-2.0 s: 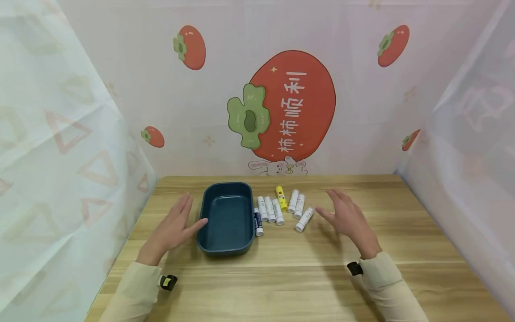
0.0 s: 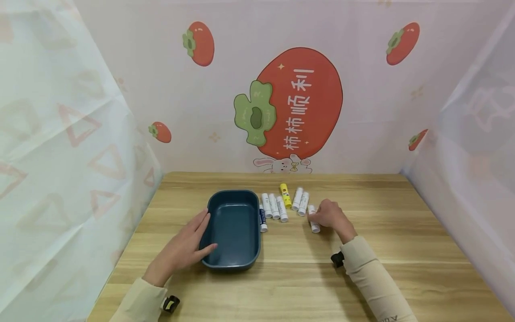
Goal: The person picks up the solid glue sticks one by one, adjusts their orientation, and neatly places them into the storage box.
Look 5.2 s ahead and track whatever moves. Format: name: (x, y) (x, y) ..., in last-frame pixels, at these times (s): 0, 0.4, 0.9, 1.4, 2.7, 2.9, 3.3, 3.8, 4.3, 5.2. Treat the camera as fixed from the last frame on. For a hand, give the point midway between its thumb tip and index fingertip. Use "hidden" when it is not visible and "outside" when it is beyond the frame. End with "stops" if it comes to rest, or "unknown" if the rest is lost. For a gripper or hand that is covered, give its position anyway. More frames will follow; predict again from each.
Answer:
white glue stick: (314, 219) (316, 219) (313, 209) (292, 201) (228, 241) (228, 247) (227, 257) (226, 262) stops
left hand: (208, 231) (210, 233) (210, 234) (211, 242) stops
right hand: (310, 221) (312, 221) (311, 212) (291, 209) (226, 245) (226, 251) (226, 261) (224, 266) (230, 234) (261, 213)

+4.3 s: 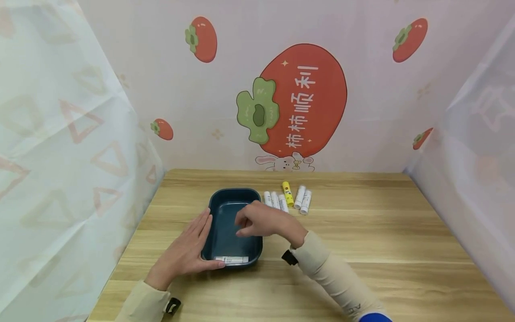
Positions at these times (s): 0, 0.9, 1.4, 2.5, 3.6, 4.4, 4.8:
navy blue glue stick with white ends: (265, 215) (265, 215) (265, 216) (268, 216) (269, 198) (234, 214) (230, 229)
right hand: (232, 233) (263, 212) (261, 222) (267, 224) (271, 207) (238, 217) (233, 232)

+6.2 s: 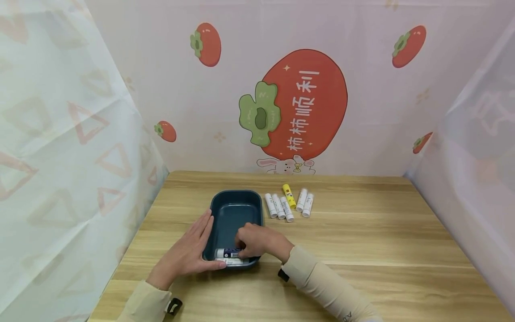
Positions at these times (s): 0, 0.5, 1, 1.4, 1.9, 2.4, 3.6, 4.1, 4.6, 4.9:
white glue stick: (287, 208) (287, 208) (287, 208) (287, 207) (287, 206) (289, 206) (287, 206) (287, 202) (276, 192) (264, 191)
right hand: (233, 256) (232, 252) (244, 222) (267, 205) (283, 214) (284, 217) (289, 217) (288, 214) (279, 203) (267, 202)

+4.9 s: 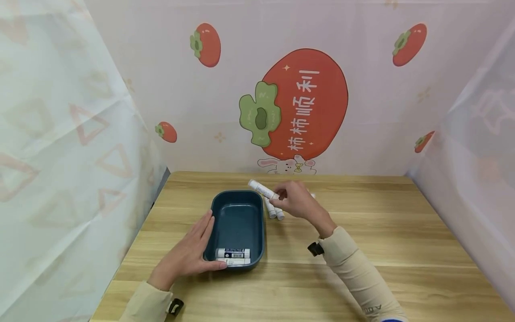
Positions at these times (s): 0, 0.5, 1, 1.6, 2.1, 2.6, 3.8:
white glue stick: (264, 191) (245, 206) (235, 223) (233, 237) (233, 242) stops
right hand: (267, 202) (252, 214) (241, 228) (239, 241) (239, 245) (239, 246) (264, 201)

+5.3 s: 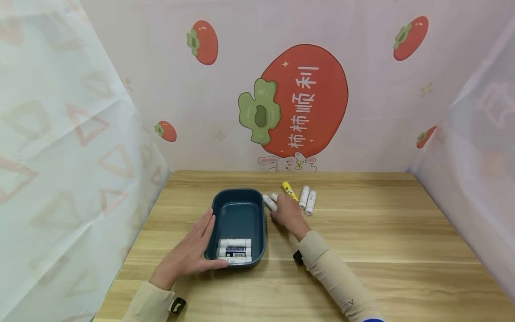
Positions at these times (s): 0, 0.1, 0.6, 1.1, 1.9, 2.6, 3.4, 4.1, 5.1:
white glue stick: (270, 203) (271, 203) (275, 198) (275, 191) (249, 213) (235, 228) (235, 234) stops
right hand: (272, 212) (273, 212) (276, 206) (277, 197) (253, 218) (237, 230) (238, 237) (239, 238) (268, 207)

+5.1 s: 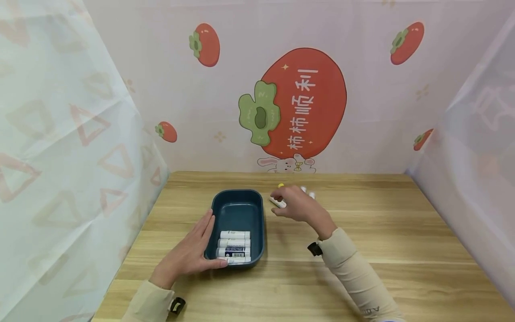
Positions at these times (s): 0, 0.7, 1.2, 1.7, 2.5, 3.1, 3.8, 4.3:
white glue stick: (278, 203) (280, 204) (281, 203) (282, 202) (276, 192) (253, 197) (238, 217) (236, 223)
right hand: (267, 207) (285, 211) (286, 215) (285, 214) (279, 199) (259, 202) (242, 218) (239, 223)

